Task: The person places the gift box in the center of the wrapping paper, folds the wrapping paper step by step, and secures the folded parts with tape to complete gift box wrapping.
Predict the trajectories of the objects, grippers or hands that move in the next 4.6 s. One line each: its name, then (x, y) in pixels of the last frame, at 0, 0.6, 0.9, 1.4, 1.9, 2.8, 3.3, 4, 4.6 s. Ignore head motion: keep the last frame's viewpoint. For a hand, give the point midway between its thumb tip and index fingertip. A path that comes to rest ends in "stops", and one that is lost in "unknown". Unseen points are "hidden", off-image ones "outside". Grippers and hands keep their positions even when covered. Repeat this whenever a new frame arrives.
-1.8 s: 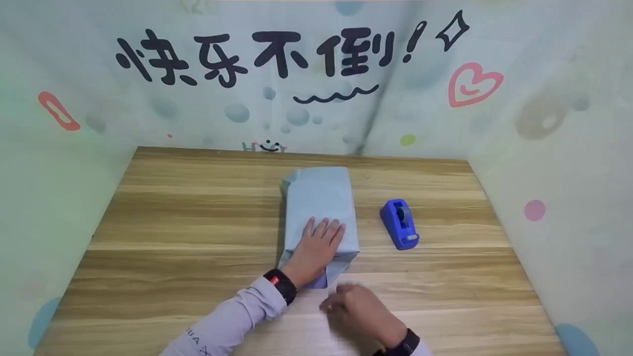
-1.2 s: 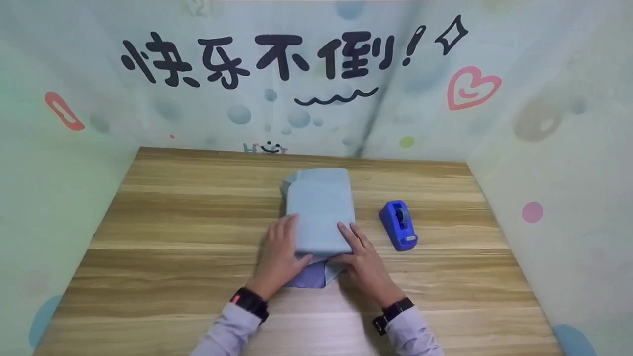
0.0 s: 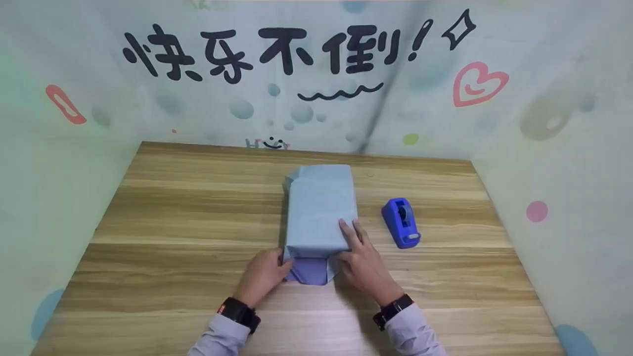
left hand: (287, 258) (285, 261) (302, 254) (311, 260) (301, 253) (306, 253) (308, 243) (314, 243) (314, 241)

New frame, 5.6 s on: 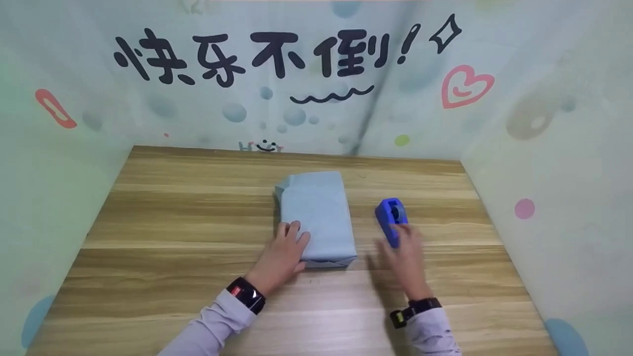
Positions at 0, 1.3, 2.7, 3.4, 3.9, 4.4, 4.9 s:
small piece of clear tape: hidden hidden (408, 242) (413, 243) (320, 252) (315, 249) hidden
right hand: (380, 226) (401, 226) (410, 233) (414, 231) (323, 251) (316, 242) (317, 242)

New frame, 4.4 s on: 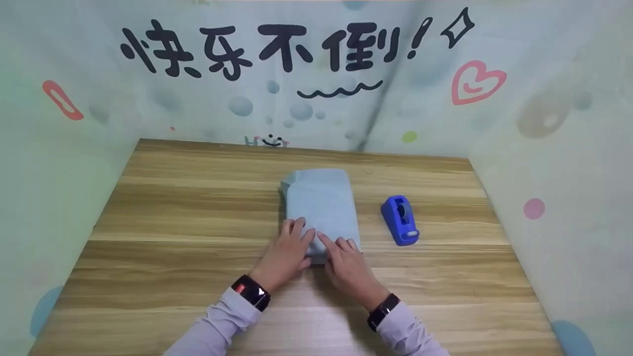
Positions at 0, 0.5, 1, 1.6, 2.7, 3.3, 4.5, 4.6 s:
gift box in light blue wrapping paper: (321, 216) (321, 216) (321, 216) (321, 216) (321, 216) (321, 215) (329, 235) (329, 237)
left hand: (310, 239) (309, 239) (309, 240) (309, 240) (308, 240) (308, 228) (290, 241) (292, 238)
right hand: (322, 238) (322, 238) (317, 243) (313, 241) (320, 238) (356, 217) (356, 250) (357, 245)

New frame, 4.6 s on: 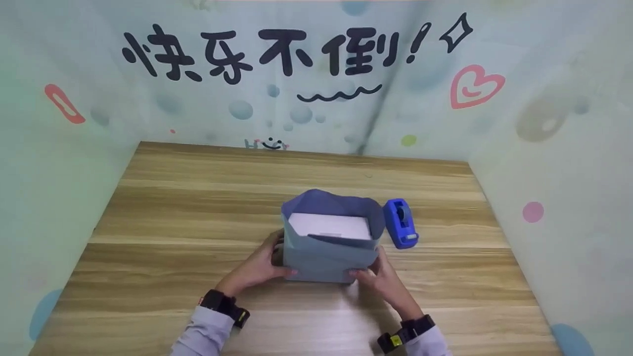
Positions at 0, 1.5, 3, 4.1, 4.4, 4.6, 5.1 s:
left hand: (291, 241) (294, 212) (291, 213) (296, 228) (304, 231) stops
right hand: (357, 248) (370, 222) (368, 219) (363, 223) (367, 211) (372, 191) (361, 227)

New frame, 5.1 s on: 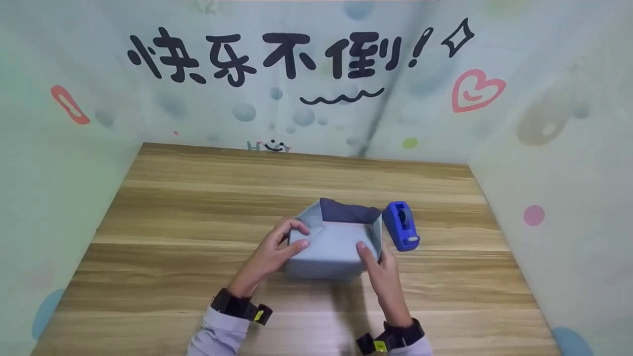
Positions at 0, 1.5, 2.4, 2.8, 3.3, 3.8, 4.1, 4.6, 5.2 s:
left hand: (306, 231) (306, 219) (302, 215) (325, 225) (346, 227) (344, 225) stops
right hand: (363, 229) (359, 223) (365, 213) (354, 209) (358, 207) (355, 208) (353, 209) (383, 202) (357, 215)

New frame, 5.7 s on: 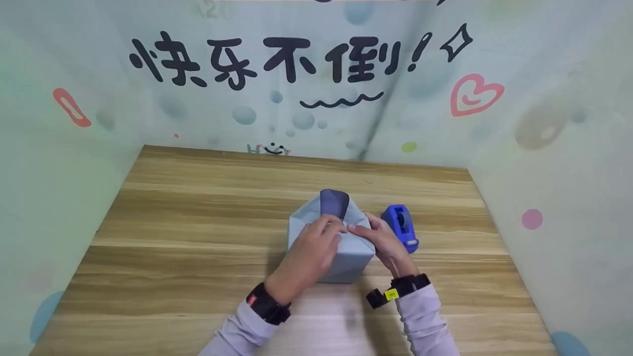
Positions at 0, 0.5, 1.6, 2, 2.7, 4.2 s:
left hand: (339, 225) (303, 215) (299, 216) (309, 221) stops
right hand: (349, 218) (347, 217) (353, 216) (357, 224) (356, 203) (352, 219)

